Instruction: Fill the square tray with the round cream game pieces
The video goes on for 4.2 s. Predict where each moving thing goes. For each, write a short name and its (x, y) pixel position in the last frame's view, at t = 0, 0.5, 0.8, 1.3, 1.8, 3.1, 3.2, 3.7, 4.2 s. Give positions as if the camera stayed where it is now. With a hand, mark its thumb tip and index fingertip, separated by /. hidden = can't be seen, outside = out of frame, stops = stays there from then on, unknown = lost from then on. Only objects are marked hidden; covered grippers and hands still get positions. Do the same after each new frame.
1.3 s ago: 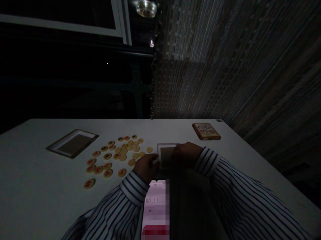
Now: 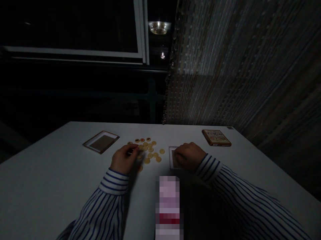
left hand: (140, 148)/(138, 147) (141, 159)/(142, 155) (138, 158)/(140, 153) (135, 158)/(137, 152) (135, 157)/(138, 152) (143, 159)/(143, 152) (144, 159)/(143, 152) (144, 159)/(144, 154) (145, 161)/(145, 158)
right hand: (178, 156)/(176, 155) (160, 160)/(159, 158) (152, 160)/(148, 159) (147, 162)/(146, 161) (146, 161)/(146, 162) (143, 154)/(144, 153) (143, 154)/(144, 153) (144, 154)/(145, 154) (152, 152)/(153, 152)

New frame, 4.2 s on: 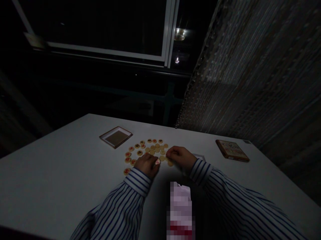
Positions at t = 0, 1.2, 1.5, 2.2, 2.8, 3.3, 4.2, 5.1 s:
round cream game piece with red character: (157, 161) hidden hidden hidden hidden hidden hidden (174, 161)
round cream game piece with black character: (170, 163) (170, 164) (170, 163) (173, 159) (173, 156) (174, 157) (175, 157) (188, 160)
left hand: (158, 163)/(158, 160) (158, 163)/(157, 160) (159, 162)/(158, 158) (163, 153)/(166, 149) (171, 160)/(171, 150) (174, 161)/(173, 154) (175, 161)/(175, 154) (188, 163)/(188, 156)
right hand: (168, 155)/(167, 156) (171, 166)/(171, 162) (172, 165)/(171, 162) (174, 159)/(172, 158) (176, 157)/(174, 156) (177, 157)/(175, 157) (183, 157)/(181, 157) (200, 162)/(197, 163)

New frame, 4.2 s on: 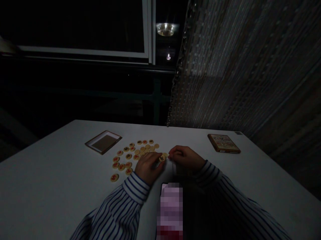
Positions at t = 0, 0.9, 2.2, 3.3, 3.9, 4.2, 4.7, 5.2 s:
round cream game piece with black character: (162, 158) (175, 159) (183, 163) (184, 161) (183, 162) (185, 163) (184, 167) hidden
left hand: (163, 162)/(163, 155) (176, 163)/(176, 155) (184, 167)/(184, 159) (182, 161)/(182, 159) (180, 161)/(181, 160) (174, 160)/(175, 159) (174, 165)/(174, 159) (173, 166)/(173, 160)
right hand: (171, 157)/(170, 157) (187, 160)/(186, 161) (187, 164)/(186, 162) (187, 165)/(183, 159) (186, 166)/(181, 160) (188, 166)/(183, 161) (187, 170)/(185, 169) (186, 173)/(185, 172)

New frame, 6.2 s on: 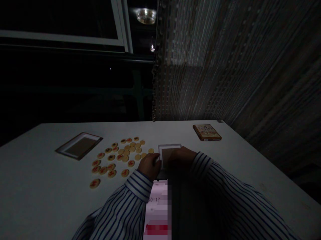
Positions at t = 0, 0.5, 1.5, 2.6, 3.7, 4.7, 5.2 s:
round cream game piece with red character: (138, 157) (138, 157) (138, 157) (138, 157) (138, 157) (136, 156) (134, 150)
right hand: (173, 165)/(169, 166) (173, 166)/(169, 167) (182, 155)/(178, 154) (186, 153)/(184, 149) (167, 150)/(166, 148) (150, 151)/(151, 152) (147, 150)/(146, 149)

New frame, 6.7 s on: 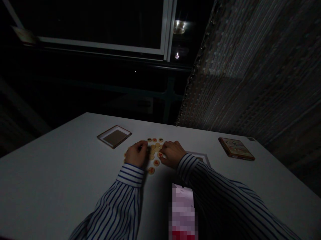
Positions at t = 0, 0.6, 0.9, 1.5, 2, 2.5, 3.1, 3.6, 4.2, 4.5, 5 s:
left hand: (147, 142)/(147, 143) (148, 144)/(148, 144) (150, 145)/(151, 145) (159, 150)/(159, 149) (160, 152)/(161, 150) (163, 155)/(166, 151) (166, 155)/(167, 152) (167, 155)/(167, 152) (168, 161)/(167, 154) (167, 166)/(166, 159) (166, 166)/(165, 161)
right hand: (160, 157)/(161, 154) (159, 159)/(161, 157) (165, 155)/(164, 152) (171, 162)/(168, 157) (170, 159)/(169, 156) (170, 154)/(169, 154) (170, 153)/(169, 154) (170, 154)/(169, 153) (174, 152)/(172, 152) (177, 154)/(176, 152) (175, 157)/(175, 154)

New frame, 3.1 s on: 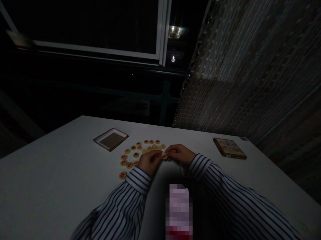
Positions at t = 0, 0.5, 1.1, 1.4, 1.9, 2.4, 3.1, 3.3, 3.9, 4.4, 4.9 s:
round cream game piece with black character: (165, 157) (164, 157) (164, 158) (163, 162) stops
left hand: (162, 156)/(163, 153) (163, 156)/(163, 154) (164, 161)/(164, 155) (164, 166)/(163, 160) (162, 167)/(162, 162) (163, 169)/(162, 160) (164, 162)/(162, 154) (164, 160)/(162, 152) (165, 160)/(164, 151) (166, 160)/(165, 152) (155, 150)/(154, 145)
right hand: (166, 154)/(165, 155) (167, 155)/(165, 154) (170, 153)/(168, 153) (173, 155)/(172, 153) (172, 158)/(171, 155) (171, 157)/(171, 155) (170, 152)/(168, 152) (170, 151)/(168, 152) (166, 152)/(167, 153) (167, 155)/(166, 154) (171, 154)/(168, 153)

